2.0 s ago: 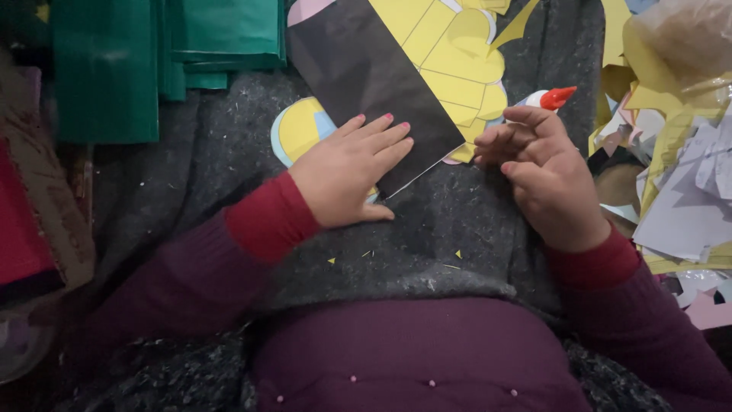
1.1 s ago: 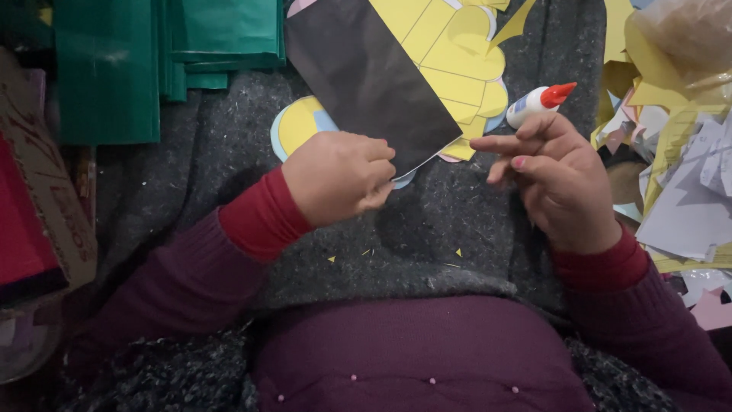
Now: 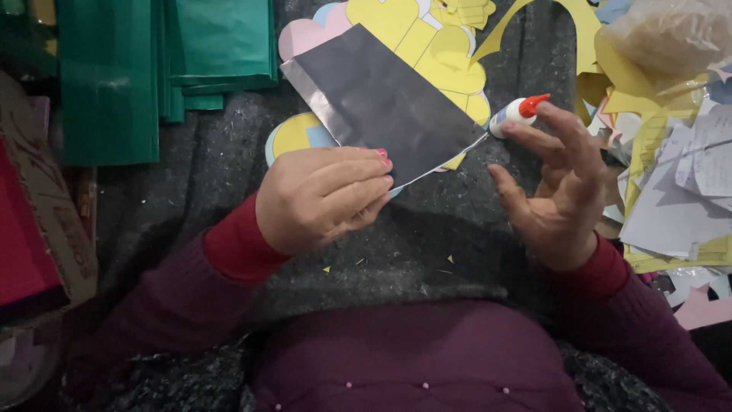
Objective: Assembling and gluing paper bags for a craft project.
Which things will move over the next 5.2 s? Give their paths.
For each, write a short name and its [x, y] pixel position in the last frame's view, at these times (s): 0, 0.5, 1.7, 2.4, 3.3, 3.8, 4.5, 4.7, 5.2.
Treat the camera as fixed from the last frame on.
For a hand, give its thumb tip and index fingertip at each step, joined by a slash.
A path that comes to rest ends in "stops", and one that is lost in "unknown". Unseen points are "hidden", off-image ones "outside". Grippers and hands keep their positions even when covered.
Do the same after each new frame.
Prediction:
black paper bag: [380, 109] [343, 124] stops
left hand: [385, 186]/[383, 180] [387, 236]/[353, 215] [396, 213]/[426, 168] [395, 214]/[422, 158] [397, 215]/[424, 161] [404, 232]/[433, 185] [408, 252]/[444, 209] [407, 252]/[446, 224] [401, 194]/[408, 182]
right hand: [492, 174]/[560, 115] [498, 188]/[483, 155] [445, 236]/[435, 185] [426, 237]/[430, 185] [432, 252]/[432, 205] [469, 203]/[477, 177] [467, 203]/[468, 185] [460, 204]/[460, 181] [469, 170]/[468, 163]

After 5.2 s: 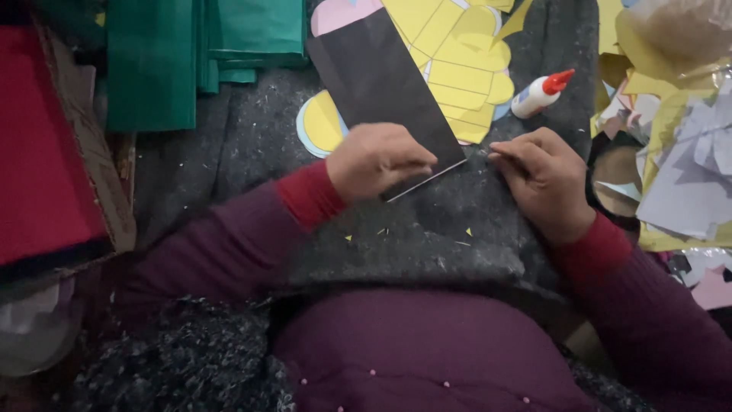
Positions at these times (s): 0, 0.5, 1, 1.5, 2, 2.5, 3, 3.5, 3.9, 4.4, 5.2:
black paper bag: [387, 101] [387, 101] [397, 93] [458, 64] [444, 131] stops
left hand: [426, 174]/[434, 162] [401, 179]/[352, 179] [394, 161]/[388, 166] [353, 113]/[354, 125] [369, 136]/[356, 141] [404, 192]/[407, 150] [399, 213]/[406, 144] [443, 143]/[446, 97] [455, 159]/[454, 100] [470, 179]/[452, 96] [435, 137]/[430, 50]
right hand: [495, 153]/[495, 145] [489, 147]/[523, 176] [465, 150]/[477, 144] [448, 164]/[458, 184] [507, 134]/[507, 132] [459, 196]/[475, 178] [480, 199]/[508, 168] [426, 116]/[420, 75] [399, 123]/[425, 67] [426, 100]/[474, 55] [434, 101]/[494, 51]

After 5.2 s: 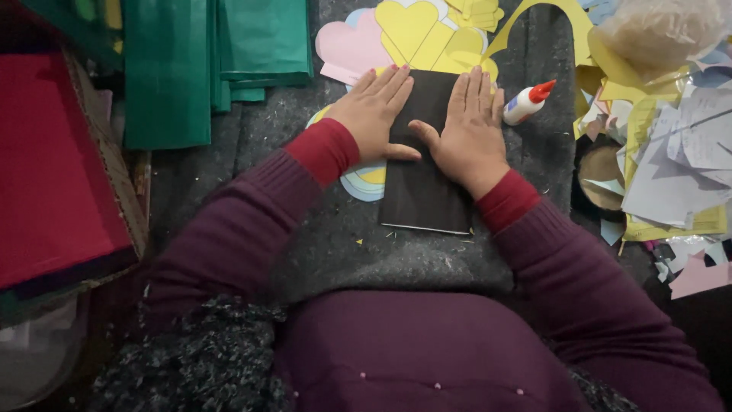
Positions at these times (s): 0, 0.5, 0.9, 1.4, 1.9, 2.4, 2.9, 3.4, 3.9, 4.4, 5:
left hand: [418, 156]/[408, 77] [403, 172]/[408, 71] [400, 179]/[406, 73] [398, 178]/[401, 75] [402, 182]/[404, 136] [398, 221]/[392, 219] [389, 233]/[386, 229] [366, 248]/[366, 246] [380, 236]/[379, 232] [360, 227]/[368, 225] [355, 230]/[354, 230]
right hand: [415, 123]/[467, 76] [418, 168]/[469, 108] [434, 247]/[463, 179] [495, 279]/[481, 256] [489, 242]/[494, 202] [470, 239]/[470, 232] [485, 225]/[484, 219] [476, 267]/[461, 259] [480, 252]/[478, 247] [479, 247]/[476, 241] [463, 254]/[461, 245]

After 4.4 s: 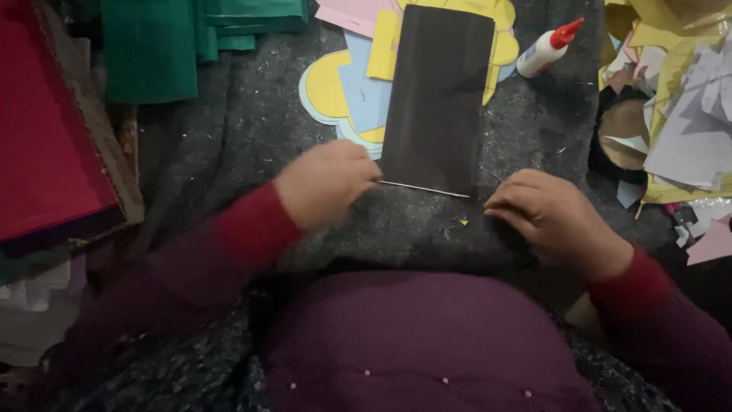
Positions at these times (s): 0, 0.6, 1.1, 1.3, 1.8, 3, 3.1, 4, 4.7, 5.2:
black paper bag: [437, 101] [437, 101] [437, 101] [437, 101] [437, 101] [437, 101] [437, 101] [437, 101] [432, 99] [435, 83]
left hand: [363, 184]/[372, 183] [357, 188]/[356, 187] [339, 163]/[340, 158] [359, 130]/[354, 127] [476, 127]/[472, 134] [428, 138]/[430, 4] [425, 138]/[427, 4] [384, 187]/[407, 80] [410, 95]/[394, 48] [405, 72]/[401, 64]
right hand: [494, 216]/[491, 209] [475, 221]/[474, 212] [552, 152]/[557, 153] [592, 116]/[592, 115] [604, 73]/[617, 100] [425, 117]/[484, 27] [424, 119]/[487, 27] [420, 109]/[491, 16] [436, 83]/[494, 16] [461, 68]/[509, 5]

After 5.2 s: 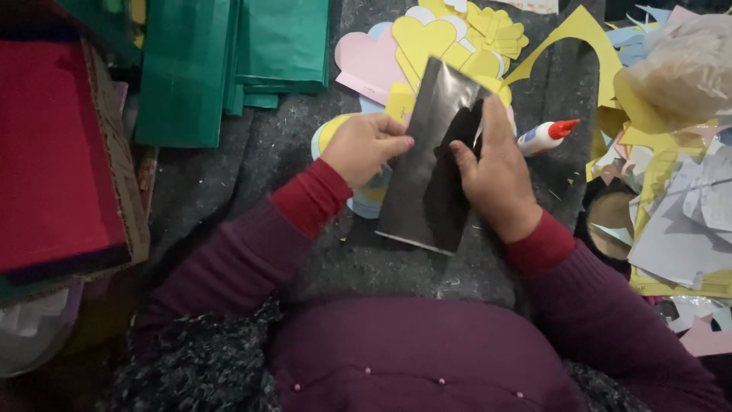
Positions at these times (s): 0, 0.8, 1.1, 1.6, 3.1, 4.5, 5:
black paper bag: [432, 156] [427, 94] [426, 91] [434, 93] [389, 84] [393, 88] [392, 91]
white glue bottle with red cap: [544, 137] [544, 137] [544, 137] [544, 137] [540, 135] [526, 145] [511, 154]
left hand: [406, 145]/[403, 138] [399, 126]/[391, 114] [395, 117]/[389, 104] [434, 162]/[437, 105] [386, 126]/[399, 106] [388, 130]/[400, 111] [387, 132]/[399, 113]
right hand: [452, 144]/[488, 101] [475, 138]/[498, 100] [492, 131]/[491, 107] [453, 171]/[455, 149] [532, 151]/[560, 111] [512, 153]/[525, 139] [498, 166]/[510, 146]

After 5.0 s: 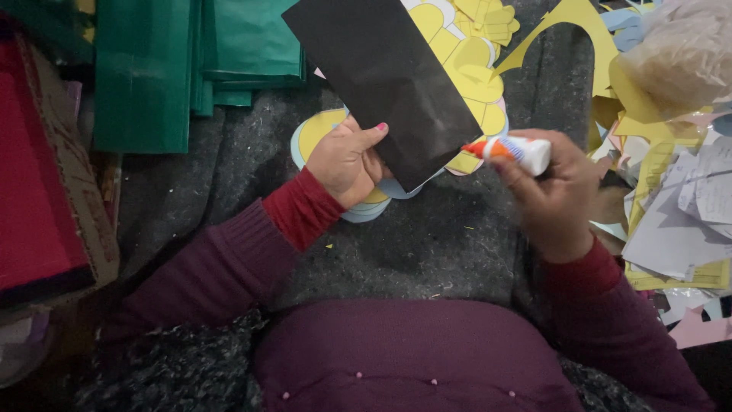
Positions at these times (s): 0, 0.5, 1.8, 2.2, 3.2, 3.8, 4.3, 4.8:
black paper bag: [383, 85] [384, 87] [401, 85] [401, 99] [402, 107] [399, 106] [405, 109] [406, 110]
white glue bottle with red cap: [511, 152] [472, 184] [566, 114] [541, 121] [535, 133] stops
left hand: [380, 127]/[391, 106] [381, 130]/[393, 112] [381, 124]/[397, 90] [376, 129]/[356, 97] [369, 195]/[374, 165] [368, 194]/[367, 174] [378, 200]/[380, 181] [377, 198]/[377, 186]
right hand: [497, 163]/[510, 142] [458, 199]/[466, 170] [544, 138]/[570, 103] [517, 141]/[546, 110] [469, 192]/[472, 175] [456, 187]/[464, 183] stops

